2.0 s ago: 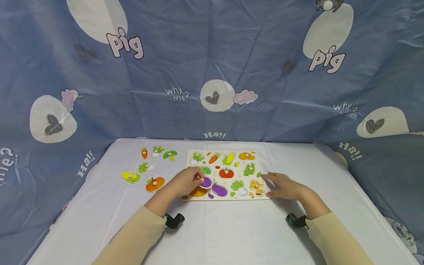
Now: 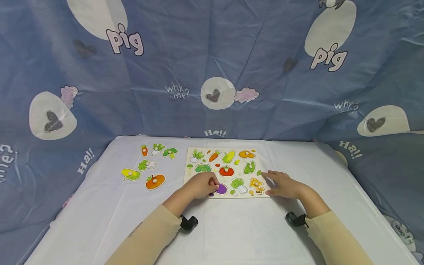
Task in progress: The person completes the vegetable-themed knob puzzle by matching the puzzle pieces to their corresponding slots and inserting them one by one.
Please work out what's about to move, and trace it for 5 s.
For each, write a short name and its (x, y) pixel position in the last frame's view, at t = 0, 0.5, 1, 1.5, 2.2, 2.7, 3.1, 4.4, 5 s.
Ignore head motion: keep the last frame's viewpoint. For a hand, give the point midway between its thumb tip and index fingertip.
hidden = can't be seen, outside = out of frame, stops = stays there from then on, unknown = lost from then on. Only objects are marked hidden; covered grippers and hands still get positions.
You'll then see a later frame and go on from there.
orange pumpkin puzzle piece: (155, 182) (155, 182) (155, 182) (155, 182) (156, 181) (158, 182) (165, 180) (194, 186) (197, 188)
left hand: (213, 186) (196, 177) (171, 173) (155, 179) (153, 182) (155, 183) (162, 180) (189, 185) (193, 188)

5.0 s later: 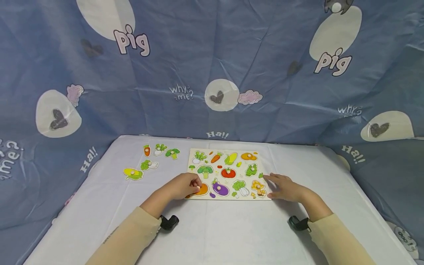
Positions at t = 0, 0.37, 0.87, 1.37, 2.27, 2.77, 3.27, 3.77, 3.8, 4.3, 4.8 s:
green broccoli puzzle piece: (173, 153) (173, 153) (173, 153) (173, 153) (173, 153) (173, 153) (173, 153) (174, 155) (175, 155) (184, 158) (194, 163)
left hand: (195, 189) (195, 189) (192, 185) (183, 166) (172, 149) (169, 151) (170, 152) (171, 153) (171, 153) (181, 156) (192, 161)

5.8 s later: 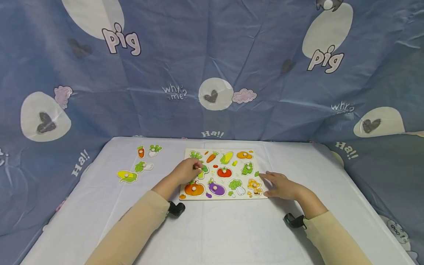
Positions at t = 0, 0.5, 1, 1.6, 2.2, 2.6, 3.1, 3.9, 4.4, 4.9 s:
green and white cabbage puzzle piece: (144, 166) (144, 166) (144, 166) (144, 166) (144, 166) (145, 167) (145, 167) (146, 166) (151, 160) (176, 158)
left hand: (198, 170) (198, 170) (198, 170) (192, 165) (163, 159) (147, 160) (140, 163) (141, 165) (148, 158) (173, 157)

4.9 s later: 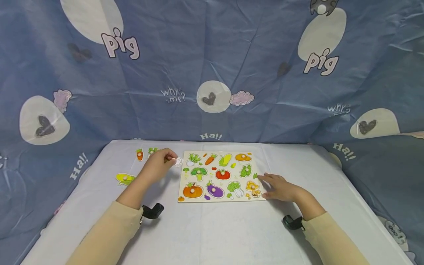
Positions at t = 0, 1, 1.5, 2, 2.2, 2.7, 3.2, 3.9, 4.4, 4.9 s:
green and white cabbage puzzle piece: (174, 160) (223, 181) (234, 188) stops
left hand: (172, 160) (221, 178) (231, 186) (233, 189) (234, 190) (232, 187) (206, 177) (152, 167) (122, 171) (120, 178)

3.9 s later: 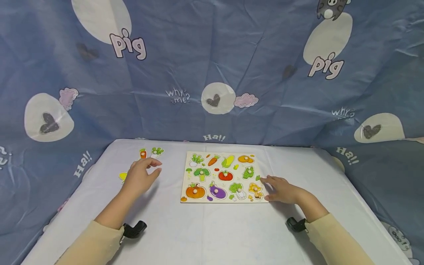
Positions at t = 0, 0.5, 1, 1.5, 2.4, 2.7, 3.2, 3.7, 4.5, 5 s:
yellow corn puzzle piece: (124, 177) (124, 177) (129, 178) (129, 178) (146, 170) (165, 164) (201, 158) (216, 163) (224, 162) (226, 162)
left hand: (156, 167) (127, 169) (124, 176) (125, 177) (144, 168) (163, 161) (198, 157) (214, 161) (221, 162) (222, 162)

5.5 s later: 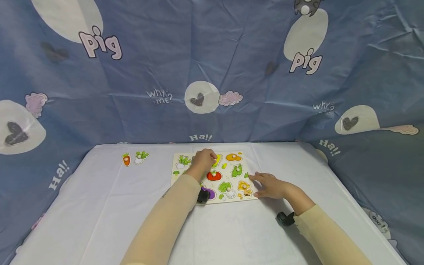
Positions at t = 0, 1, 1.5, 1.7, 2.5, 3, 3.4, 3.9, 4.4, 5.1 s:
white radish puzzle piece: (141, 157) (141, 157) (141, 157) (141, 157) (141, 157) (142, 156) (142, 157) (151, 155) (167, 154) (183, 161)
left hand: (212, 160) (212, 159) (195, 150) (181, 147) (139, 152) (137, 157) (136, 157) (146, 153) (163, 153) (178, 160)

